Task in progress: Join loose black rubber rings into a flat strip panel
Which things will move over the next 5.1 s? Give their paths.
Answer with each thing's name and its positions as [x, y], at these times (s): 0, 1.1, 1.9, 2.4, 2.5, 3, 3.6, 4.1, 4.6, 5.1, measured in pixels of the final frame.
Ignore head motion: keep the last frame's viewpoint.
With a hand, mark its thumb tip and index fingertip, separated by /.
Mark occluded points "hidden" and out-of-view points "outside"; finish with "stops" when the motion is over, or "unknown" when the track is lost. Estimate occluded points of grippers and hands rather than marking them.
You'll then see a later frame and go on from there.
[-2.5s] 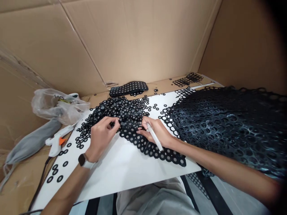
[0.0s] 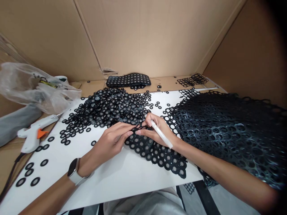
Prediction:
white pen-shaped tool: [161, 134] [159, 132] [163, 135] [162, 141] [163, 142] [163, 130] [167, 134] [162, 144] [162, 130] [164, 137]
black rubber ring strip panel: [155, 150] [154, 149] [157, 152] [150, 150] [151, 149] [152, 146] [150, 146] [145, 151] [149, 147] [145, 146]
left hand: [130, 132]/[139, 129] [118, 118]/[119, 115] [135, 134]/[134, 128] [134, 130]/[136, 133] [133, 129]/[135, 134] [116, 116]/[117, 114] [132, 133]/[138, 123] [128, 129]/[131, 135] [124, 122]/[126, 116] [133, 132]/[138, 122]
right hand: [135, 132]/[150, 126] [141, 137]/[151, 126] [141, 134]/[153, 128] [140, 132]/[152, 132] [140, 132]/[152, 132] [140, 126]/[154, 124] [138, 133]/[156, 126] [134, 136]/[152, 133] [137, 127]/[154, 123] [138, 130]/[152, 127]

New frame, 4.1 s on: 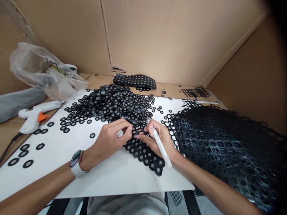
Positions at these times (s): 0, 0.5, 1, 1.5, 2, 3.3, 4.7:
white pen-shaped tool: [162, 147] [163, 133] [164, 140] [161, 143] [159, 148] [162, 144] [166, 135]
black rubber ring strip panel: [143, 150] [148, 147] [144, 146] [142, 147] [141, 148] [139, 142] [142, 136]
left hand: [130, 127]/[132, 133] [128, 120]/[131, 113] [135, 130]/[141, 122] [133, 130]/[139, 128] [126, 121]/[128, 126] [125, 119]/[128, 125] [122, 113]/[122, 105]
right hand: [136, 134]/[153, 135] [140, 126]/[156, 126] [140, 129]/[154, 129] [140, 132]/[152, 132] [139, 135]/[151, 136] [136, 135]/[152, 133] [141, 129]/[156, 126]

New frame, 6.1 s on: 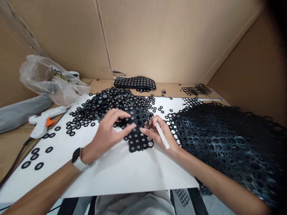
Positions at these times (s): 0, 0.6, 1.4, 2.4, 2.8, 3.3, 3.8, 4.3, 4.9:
white pen-shaped tool: [162, 136] [163, 139] [166, 137] [167, 140] [169, 139] [166, 152] [164, 156] [162, 154] [163, 151]
black rubber ring strip panel: [139, 134] [136, 132] [136, 128] [136, 132] [137, 134] [136, 136] [138, 140] [139, 137] [135, 134]
left hand: [133, 123]/[130, 116] [138, 130]/[139, 126] [139, 131]/[140, 123] [118, 112]/[118, 107] [133, 131]/[141, 129] [140, 142]/[141, 131] [140, 146]/[143, 134] [135, 138]/[143, 132] [136, 138]/[138, 130]
right hand: [141, 130]/[154, 127] [139, 133]/[154, 131] [141, 132]/[156, 129] [143, 131]/[158, 131] [143, 134]/[157, 132] [139, 141]/[156, 141] [141, 143]/[156, 145] [141, 140]/[153, 145] [142, 138]/[154, 141]

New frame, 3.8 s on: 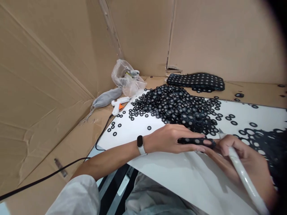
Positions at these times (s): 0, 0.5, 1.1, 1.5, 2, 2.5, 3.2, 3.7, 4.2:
white pen-shaped tool: [246, 178] [240, 174] [244, 171] [243, 173] [260, 165] [258, 163] [259, 168] [241, 163] [253, 150]
black rubber ring strip panel: [197, 142] [200, 139] [196, 134] [196, 136] [197, 131] [196, 131] [198, 133] [200, 131] [210, 137]
left hand: [201, 149]/[205, 138] [196, 138]/[208, 136] [197, 138]/[204, 131] [200, 136]/[202, 139] [180, 107]/[182, 100] [200, 137]/[208, 131] [198, 135]/[209, 131] [188, 120]/[190, 122] [170, 100]/[168, 95]
right hand: [204, 147]/[226, 158] [201, 143]/[223, 155] [205, 141]/[226, 152] [204, 141]/[223, 152] [211, 134]/[235, 143] [210, 138]/[227, 142] [210, 137]/[235, 146] [207, 144]/[224, 143] [225, 137]/[235, 131]

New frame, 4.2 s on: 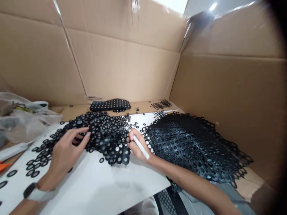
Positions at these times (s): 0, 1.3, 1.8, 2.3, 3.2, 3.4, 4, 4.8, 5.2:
white pen-shaped tool: [141, 147] [162, 160] [116, 159] [105, 180] [103, 181] [101, 186] stops
black rubber ring strip panel: [120, 153] [139, 176] [136, 168] [134, 162] stops
left hand: [89, 134]/[89, 130] [110, 151]/[108, 153] unknown
right hand: [130, 147]/[132, 141] [145, 143]/[153, 150] [105, 161]/[102, 157] [99, 180]/[91, 175] [96, 183]/[91, 177] [94, 188]/[86, 183] [94, 184]/[88, 179] [93, 187]/[86, 183] [94, 185]/[88, 182]

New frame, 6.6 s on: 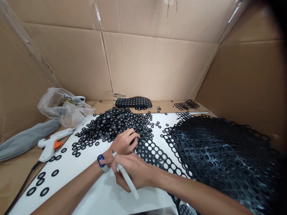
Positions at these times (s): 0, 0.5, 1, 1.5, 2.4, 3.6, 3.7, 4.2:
white pen-shaped tool: [127, 180] [128, 177] [125, 179] [126, 178] [125, 179] [127, 178] [127, 177] [94, 157]
left hand: [138, 138]/[139, 137] [138, 138]/[139, 137] [141, 142]/[140, 139] stops
right hand: [121, 178]/[116, 174] [121, 178]/[117, 172] [118, 176]/[115, 171] [119, 176]/[117, 171] [119, 177]/[116, 171] [120, 173]/[119, 169] [120, 172]/[118, 168] [82, 148]/[83, 140]

